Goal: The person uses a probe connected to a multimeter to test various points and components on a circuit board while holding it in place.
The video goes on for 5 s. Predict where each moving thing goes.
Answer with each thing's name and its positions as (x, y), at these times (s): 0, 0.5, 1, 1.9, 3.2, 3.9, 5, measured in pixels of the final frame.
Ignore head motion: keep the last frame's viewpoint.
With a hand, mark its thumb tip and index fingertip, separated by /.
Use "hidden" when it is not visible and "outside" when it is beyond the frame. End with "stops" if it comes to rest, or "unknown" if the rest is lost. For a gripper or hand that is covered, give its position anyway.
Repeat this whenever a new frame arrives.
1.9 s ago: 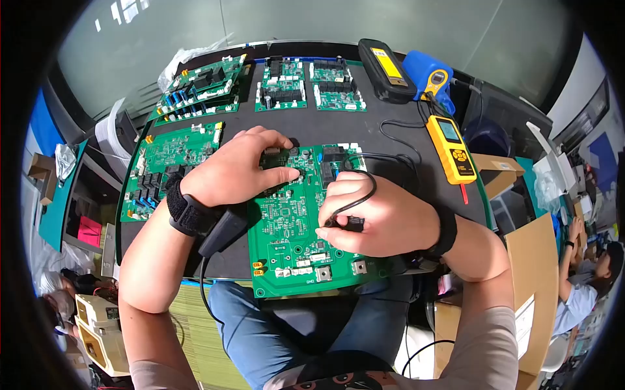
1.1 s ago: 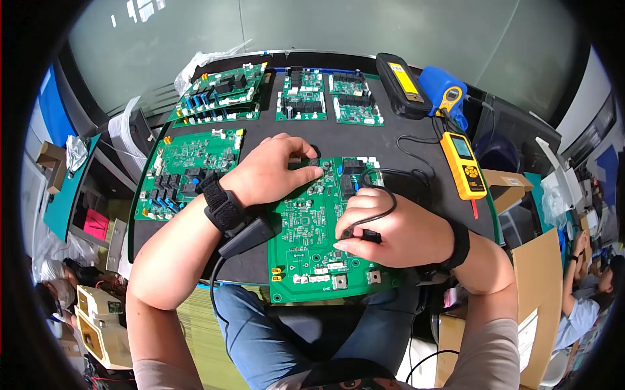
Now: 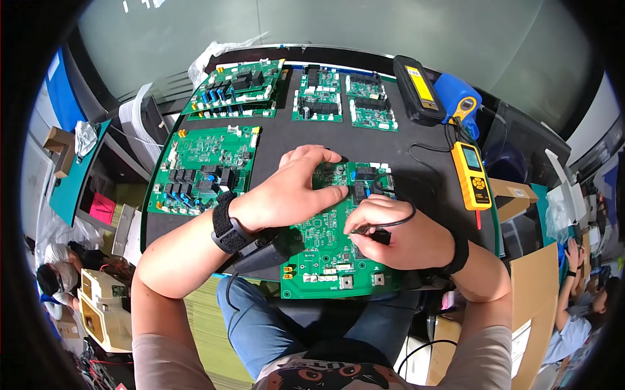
black corded test probe: (373, 232) (366, 230) (367, 235) (357, 253) (351, 260) stops
left hand: (338, 196)/(334, 159) (338, 204)/(336, 170) (335, 203)/(335, 173) stops
right hand: (355, 243)/(352, 236) (356, 241)/(347, 231) (357, 246)/(351, 239) (346, 262)/(345, 256) (344, 268)/(340, 261) stops

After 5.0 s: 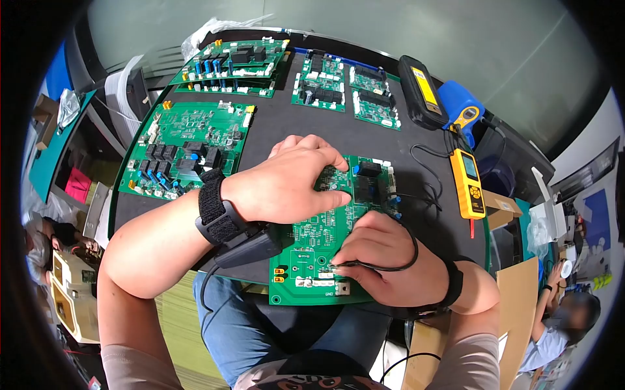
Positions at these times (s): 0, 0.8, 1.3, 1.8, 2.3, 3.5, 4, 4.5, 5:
black corded test probe: (352, 264) (362, 259) (362, 259) (362, 261) (357, 265) (355, 265) (360, 264) (356, 246) (364, 239)
right hand: (345, 273)/(344, 264) (355, 268)/(356, 263) (354, 270)/(355, 266) (356, 268)/(356, 268) (361, 274)/(357, 270) (361, 267)/(356, 269) (359, 266)/(356, 266) (341, 259)/(333, 246) (348, 250)/(346, 237)

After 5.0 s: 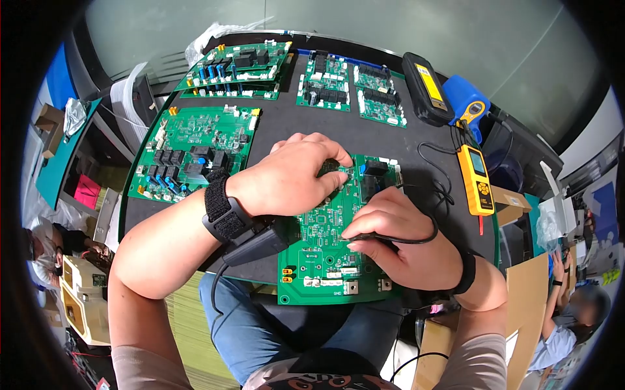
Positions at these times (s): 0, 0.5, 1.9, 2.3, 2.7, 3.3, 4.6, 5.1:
black corded test probe: (370, 238) (390, 213) (402, 189) (408, 179) (402, 188) (401, 188) (412, 182) (413, 178)
left hand: (336, 181)/(341, 166) (338, 157)/(341, 155) (334, 170)/(339, 156) stops
right hand: (355, 249)/(352, 237) (373, 221)/(376, 210) (389, 194)/(390, 187) (395, 188)/(394, 181) (389, 192)/(391, 185) (390, 194)/(392, 187) (401, 188)/(404, 184) (403, 182)/(405, 180)

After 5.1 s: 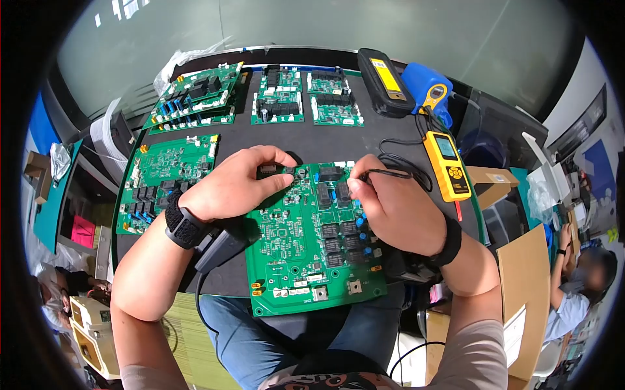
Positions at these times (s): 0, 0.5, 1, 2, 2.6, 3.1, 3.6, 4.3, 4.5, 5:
black corded test probe: (365, 177) (367, 171) (362, 173) (360, 174) (365, 164) (372, 156) (361, 167) (362, 173) (360, 174) (362, 181)
left hand: (289, 182)/(292, 168) (290, 180)/(293, 168) (290, 181)/(293, 168) (289, 184)/(292, 169) (287, 196)/(290, 167) (291, 221)/(297, 170) stops
right hand: (355, 184)/(358, 181) (353, 176)/(356, 174) (349, 179)/(352, 175) (347, 180)/(353, 175) (353, 170)/(358, 177) (361, 159)/(364, 160) (355, 176)/(356, 174) (355, 179)/(359, 175) (354, 182)/(359, 177) (356, 191)/(370, 191)

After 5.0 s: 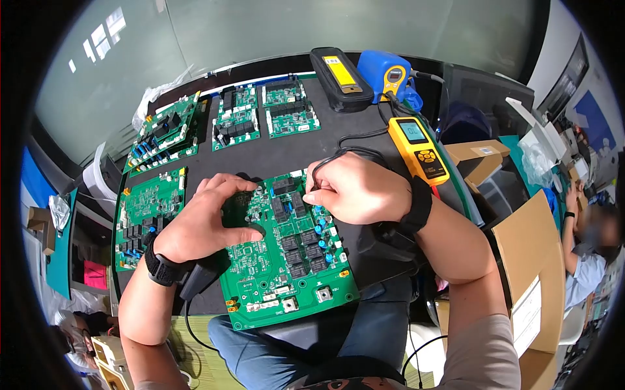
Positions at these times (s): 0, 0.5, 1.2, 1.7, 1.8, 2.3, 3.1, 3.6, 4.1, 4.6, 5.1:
right hand: (311, 198)/(326, 196) (312, 202)/(326, 201) (314, 205)/(323, 203) (314, 204)/(318, 201) (313, 204)/(318, 201) (312, 202)/(320, 199) (313, 206)/(316, 207) (313, 206)/(316, 204) (314, 202)/(317, 200) stops

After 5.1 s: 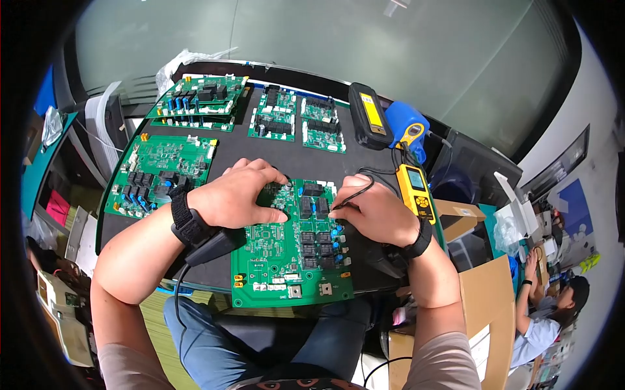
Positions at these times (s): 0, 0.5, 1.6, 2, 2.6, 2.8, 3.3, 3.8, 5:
right hand: (334, 216)/(339, 207) (332, 217)/(338, 210) (331, 218)/(344, 215) (332, 219)/(344, 215) (333, 218)/(342, 215) (335, 217)/(341, 213) (334, 219)/(341, 214) (331, 220)/(351, 216) (320, 217)/(343, 215)

